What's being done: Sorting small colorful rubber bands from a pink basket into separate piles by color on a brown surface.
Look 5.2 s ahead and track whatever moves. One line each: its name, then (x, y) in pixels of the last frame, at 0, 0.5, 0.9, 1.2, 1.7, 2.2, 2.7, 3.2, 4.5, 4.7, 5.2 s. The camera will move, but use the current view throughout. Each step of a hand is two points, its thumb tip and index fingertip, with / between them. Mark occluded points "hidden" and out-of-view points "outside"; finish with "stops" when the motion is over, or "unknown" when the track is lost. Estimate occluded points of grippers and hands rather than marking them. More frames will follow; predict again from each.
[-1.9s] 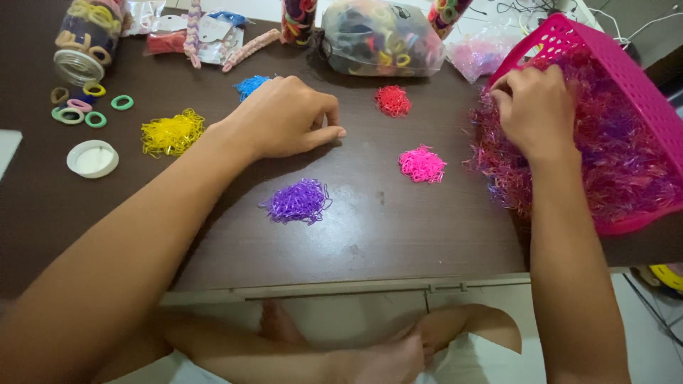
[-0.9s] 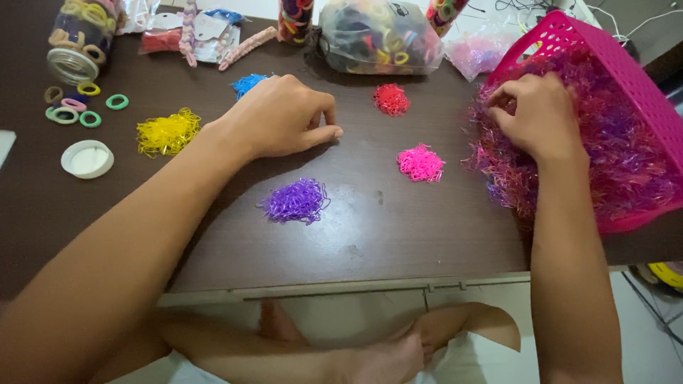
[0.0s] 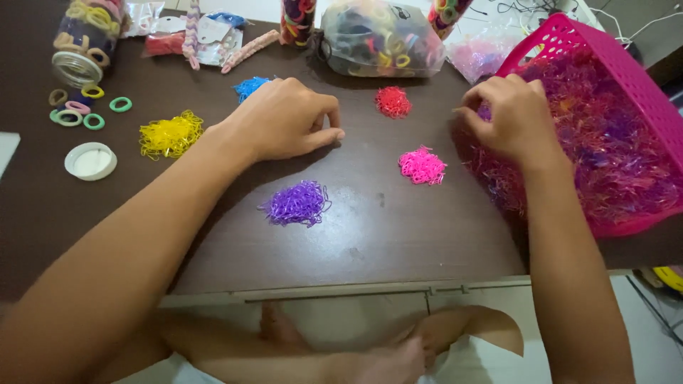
yellow rubber band: (457, 110) (444, 117) (395, 130) (389, 132) (198, 121) hidden hidden hidden hidden hidden hidden
dark thin rubber band: hidden hidden hidden (379, 157) (364, 157) (364, 157) (462, 121) hidden hidden hidden hidden
left hand: (338, 136)/(329, 133) (335, 134)/(330, 129) (387, 147)/(385, 128) (389, 140)/(391, 130) (190, 116)/(193, 109) (359, 162)/(375, 139) (458, 129)/(453, 120) (472, 159)/(474, 146) (305, 52)/(304, 53) (306, 53)/(305, 52) (306, 57)/(304, 58)
right hand: (460, 114)/(466, 107) (450, 124)/(457, 113) (396, 130)/(397, 133) (389, 136)/(391, 130) (472, 98)/(473, 96) (466, 98)/(469, 99) (522, 77)/(523, 79) (506, 105)/(496, 102) (506, 109)/(504, 107) (500, 108)/(500, 105) (489, 98)/(490, 95)

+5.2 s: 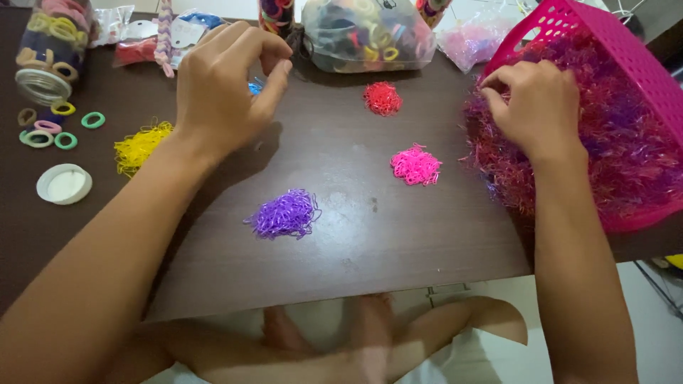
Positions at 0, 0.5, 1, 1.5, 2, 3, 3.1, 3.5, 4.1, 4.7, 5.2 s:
yellow rubber band: hidden hidden (479, 115) (458, 104) (375, 135) hidden hidden hidden hidden hidden hidden
blue rubber band: hidden hidden hidden hidden hidden hidden hidden hidden hidden (377, 112) (359, 119)
left hand: (282, 58)/(280, 60) (283, 60)/(281, 60) (282, 59)/(279, 58) (311, 85)/(310, 82) (370, 140)/(372, 136) (141, 112)/(133, 96) (133, 114)/(116, 97) (152, 108)/(136, 96) (254, 82)/(237, 57) (360, 126)/(363, 105) (357, 122)/(362, 134)
right hand: (484, 88)/(486, 84) (492, 118)/(487, 112) (489, 112)/(487, 110) (466, 102)/(463, 106) (376, 134)/(378, 138) (465, 81)/(465, 79) (484, 84)/(482, 81) (484, 103)/(479, 99) (461, 91)/(478, 89) (376, 111)/(386, 109) (369, 129)/(362, 129)

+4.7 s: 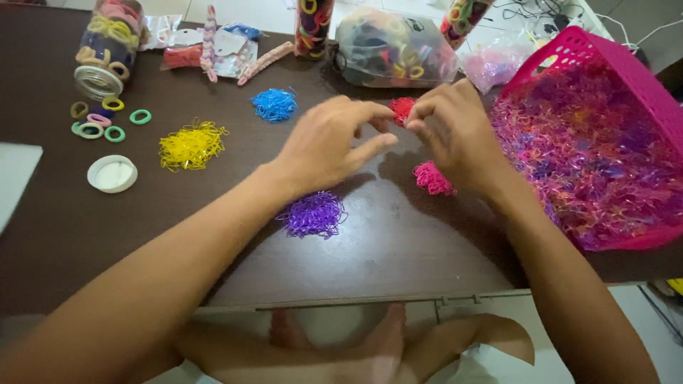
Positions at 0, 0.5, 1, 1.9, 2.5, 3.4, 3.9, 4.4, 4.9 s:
blue rubber band: (407, 125) (392, 129) (350, 101) hidden hidden hidden hidden hidden hidden
left hand: (391, 136)/(394, 118) (391, 132)/(394, 144) (346, 98)/(342, 104) (299, 87)/(289, 80) (325, 110)/(287, 59) (306, 108)/(291, 91) (291, 149)/(299, 83) (289, 148)/(299, 82) (304, 136)/(303, 85)
right hand: (406, 123)/(414, 122) (402, 140)/(395, 139) (451, 98)/(443, 98) (476, 120)/(496, 117) (430, 106)/(428, 101) (413, 122)/(413, 92) (445, 144)/(438, 104) (468, 106)/(460, 86) (495, 115)/(498, 104)

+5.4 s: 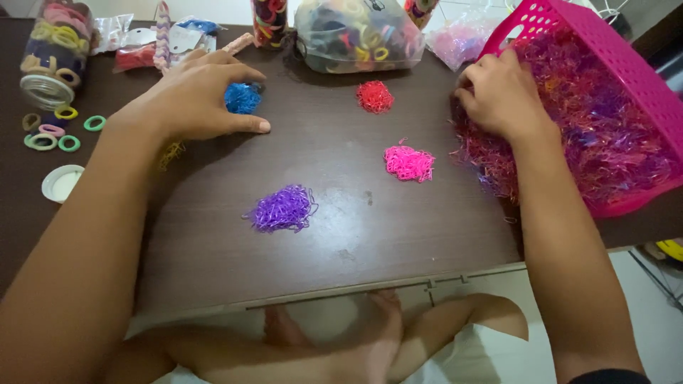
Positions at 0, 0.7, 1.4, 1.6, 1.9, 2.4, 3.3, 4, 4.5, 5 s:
red rubber band: hidden hidden (422, 98) (391, 120) (374, 116) hidden hidden hidden hidden hidden
pink rubber band: hidden hidden hidden hidden hidden hidden hidden hidden (448, 83) (397, 133)
left hand: (267, 131)/(264, 82) (269, 132)/(263, 84) (268, 132)/(263, 85) (269, 132)/(264, 84) (269, 132)/(265, 88) (269, 133)/(265, 64) (270, 108)/(264, 89) (267, 110)/(260, 90) (267, 110)/(261, 86) (269, 110)/(264, 81)
right hand: (456, 90)/(464, 86) (440, 95)/(458, 88) (435, 95)/(425, 100) (422, 110)/(395, 120) (402, 121)/(377, 115) (420, 99)/(408, 89) (480, 86)/(461, 86) (468, 77)/(466, 68) (447, 86)/(451, 81) (432, 124)/(400, 129)

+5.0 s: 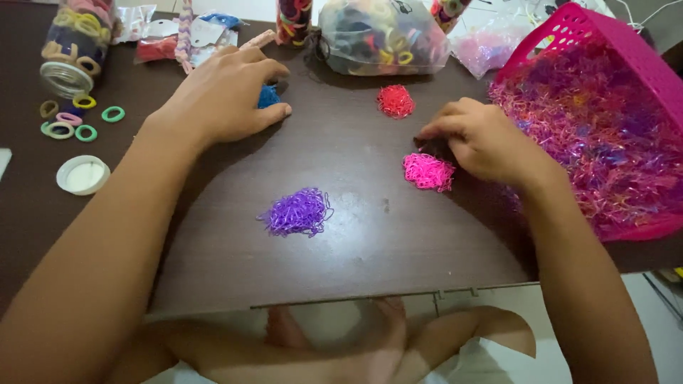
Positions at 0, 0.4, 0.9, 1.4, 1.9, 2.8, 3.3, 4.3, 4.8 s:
purple rubber band: hidden hidden hidden hidden (482, 88) (388, 150) (317, 190) hidden hidden
left hand: (288, 110)/(284, 80) (288, 111)/(283, 82) (287, 111)/(283, 78) (287, 109)/(280, 81) (287, 110)/(283, 79) (388, 153)/(384, 155) (307, 181)/(308, 197) unknown
right hand: (454, 133)/(420, 136) (454, 140)/(423, 149) (513, 106)/(501, 97) (477, 104)/(492, 100) (482, 90)/(488, 90) (402, 134)/(398, 119) (464, 95)/(467, 89) (479, 100)/(479, 95) (481, 107)/(482, 99)

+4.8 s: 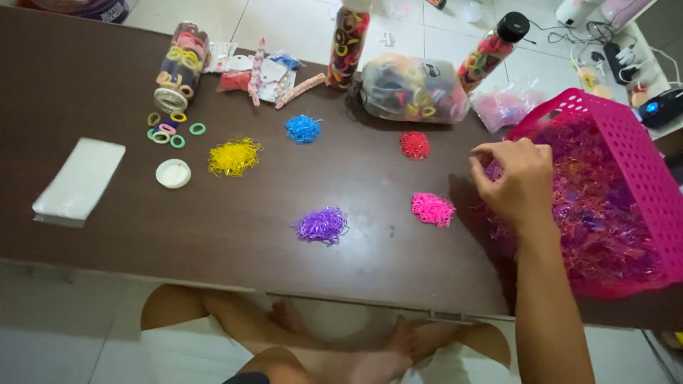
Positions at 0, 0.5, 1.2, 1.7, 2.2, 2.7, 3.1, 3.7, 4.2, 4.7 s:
yellow rubber band: hidden hidden hidden hidden hidden (493, 168) (408, 244) (302, 172) (240, 132) hidden
right hand: (475, 159)/(475, 153) (481, 154)/(482, 149) (508, 161)/(507, 150) (510, 147)/(519, 142) (505, 145)/(511, 143) (495, 170)/(492, 166) (409, 245)/(408, 249) (391, 263)/(391, 260) (386, 261)/(386, 260) (384, 261)/(386, 260)

